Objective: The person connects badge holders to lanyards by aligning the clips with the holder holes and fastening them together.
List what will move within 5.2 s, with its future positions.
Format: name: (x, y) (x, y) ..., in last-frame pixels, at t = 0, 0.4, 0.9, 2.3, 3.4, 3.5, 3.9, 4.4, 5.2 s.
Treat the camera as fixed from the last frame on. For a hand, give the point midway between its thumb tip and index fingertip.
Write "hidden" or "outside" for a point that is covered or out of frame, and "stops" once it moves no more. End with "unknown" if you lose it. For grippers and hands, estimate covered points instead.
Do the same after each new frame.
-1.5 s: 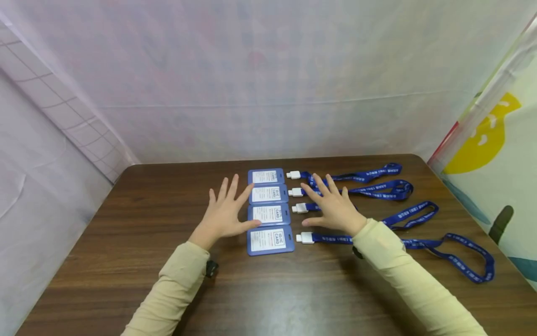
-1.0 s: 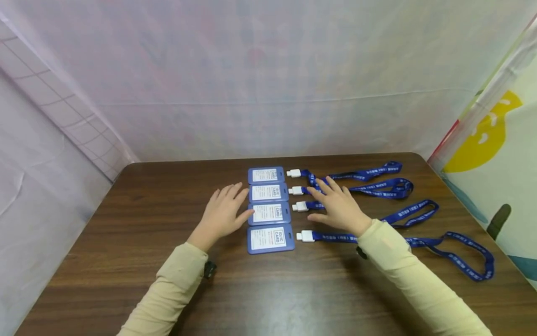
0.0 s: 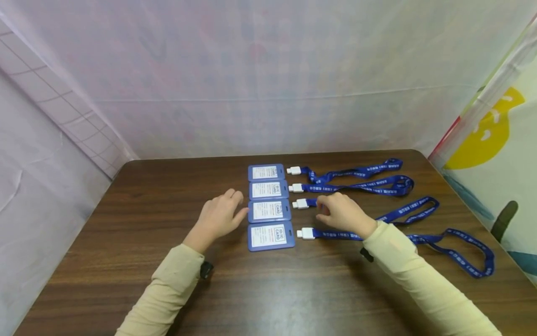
blue lanyard with white clip: (417, 239) (417, 239) (416, 238) (415, 238) (411, 235) (410, 236) (409, 235) stops
left hand: (242, 207) (240, 208) (241, 211) (254, 243) stops
right hand: (314, 214) (311, 225) (302, 232) (302, 237) stops

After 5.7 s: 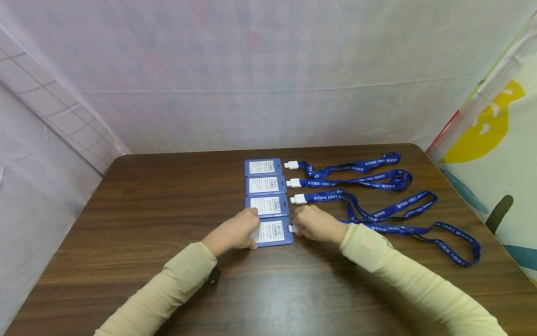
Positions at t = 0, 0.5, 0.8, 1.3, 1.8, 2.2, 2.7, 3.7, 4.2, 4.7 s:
left hand: (252, 240) (253, 240) (253, 240) (252, 240) (258, 227) (252, 224) (249, 224) (248, 224) (249, 221) (253, 207)
right hand: (296, 231) (296, 232) (294, 232) (295, 233) (293, 227) (294, 223) (297, 218) (295, 202) stops

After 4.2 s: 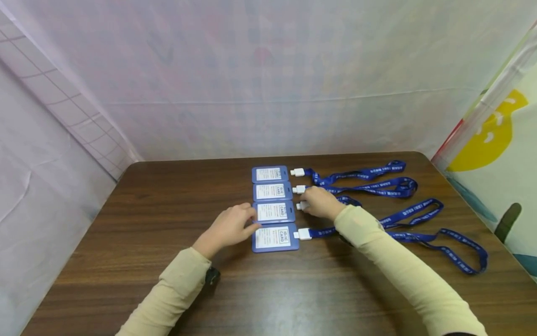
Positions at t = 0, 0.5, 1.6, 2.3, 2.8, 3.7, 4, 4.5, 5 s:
left hand: (256, 225) (260, 212) (258, 217) stops

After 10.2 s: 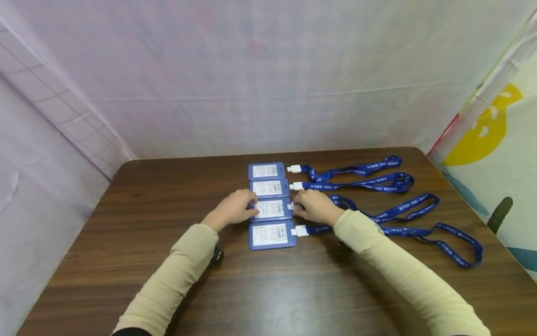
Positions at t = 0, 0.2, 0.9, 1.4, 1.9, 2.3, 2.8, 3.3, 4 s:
right hand: (291, 209) (292, 210) (294, 205) (295, 201) (295, 197) (293, 193) (292, 188) stops

